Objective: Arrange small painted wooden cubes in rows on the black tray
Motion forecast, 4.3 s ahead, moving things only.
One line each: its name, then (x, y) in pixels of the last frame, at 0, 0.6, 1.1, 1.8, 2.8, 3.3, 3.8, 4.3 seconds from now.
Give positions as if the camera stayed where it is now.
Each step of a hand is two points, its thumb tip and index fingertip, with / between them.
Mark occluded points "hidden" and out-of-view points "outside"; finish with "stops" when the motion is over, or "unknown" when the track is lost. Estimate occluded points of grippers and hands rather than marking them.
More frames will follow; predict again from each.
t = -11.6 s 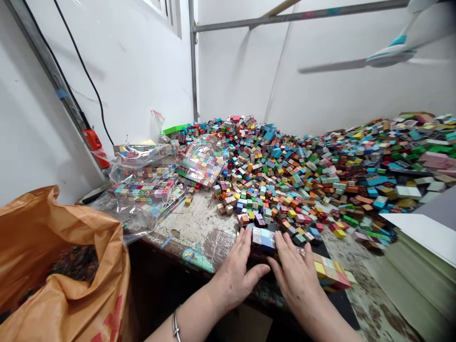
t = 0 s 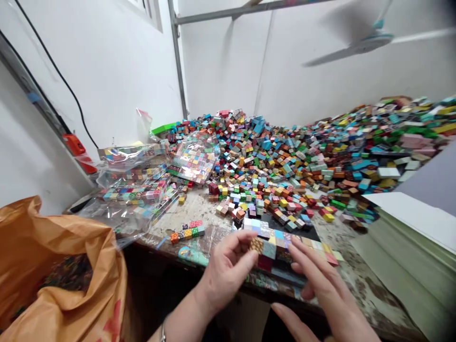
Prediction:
bunch of brown patterned and pastel cubes: (264, 251) (288, 247) (269, 232) (277, 233) stops
bunch of cream and tan cubes: hidden hidden hidden hidden (220, 210) (215, 210) (250, 219) (302, 232)
left hand: (256, 251)/(256, 233) (289, 254)/(283, 228) (262, 245)/(264, 221) (195, 243)/(191, 227) (173, 252)/(171, 233) (172, 251)/(169, 232) (176, 251)/(176, 233) (230, 251)/(239, 236)
right hand: (284, 293)/(285, 251) (292, 257)/(285, 235) (279, 237)/(273, 223) (269, 247)/(261, 229) (219, 218)/(226, 208) (216, 214)/(221, 206) unknown

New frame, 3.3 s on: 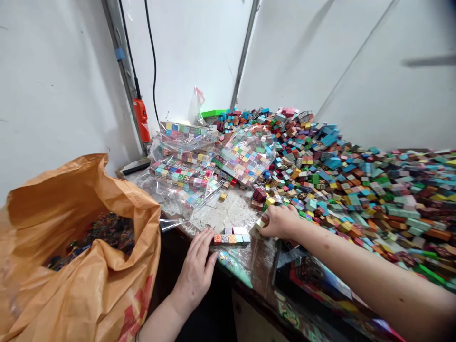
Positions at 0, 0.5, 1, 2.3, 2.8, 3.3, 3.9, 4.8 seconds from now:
bunch of cream and tan cubes: (262, 222) (316, 254) (413, 312) (441, 326) outside (432, 327) (424, 328) (439, 335)
left hand: (214, 252)/(215, 231) (225, 260)/(231, 241) (302, 296)/(329, 287) outside/(446, 337) outside (386, 339)/(412, 290) (374, 325)/(392, 279) (339, 298)/(320, 243)

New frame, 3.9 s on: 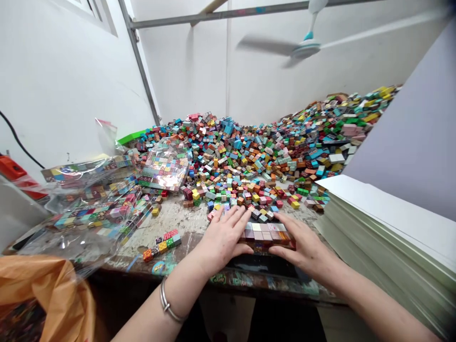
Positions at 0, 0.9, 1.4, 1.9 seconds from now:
left hand: (251, 247)/(251, 211) (228, 243)/(210, 212) (235, 254)/(217, 219) (155, 260)/(145, 242)
right hand: (273, 243)/(273, 215) (268, 240)/(273, 210) (273, 249)/(274, 219) (218, 284)/(207, 249)

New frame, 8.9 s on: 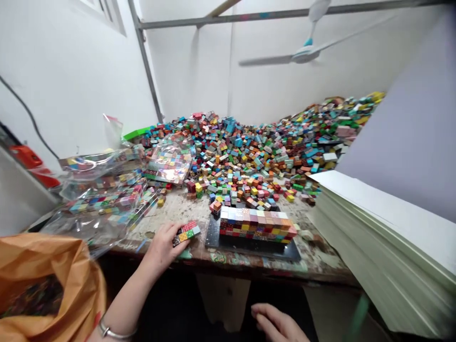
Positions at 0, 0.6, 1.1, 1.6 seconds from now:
right hand: (261, 311)/(251, 309) (317, 244)/(316, 232) (309, 239)/(301, 229) (304, 222)/(304, 226)

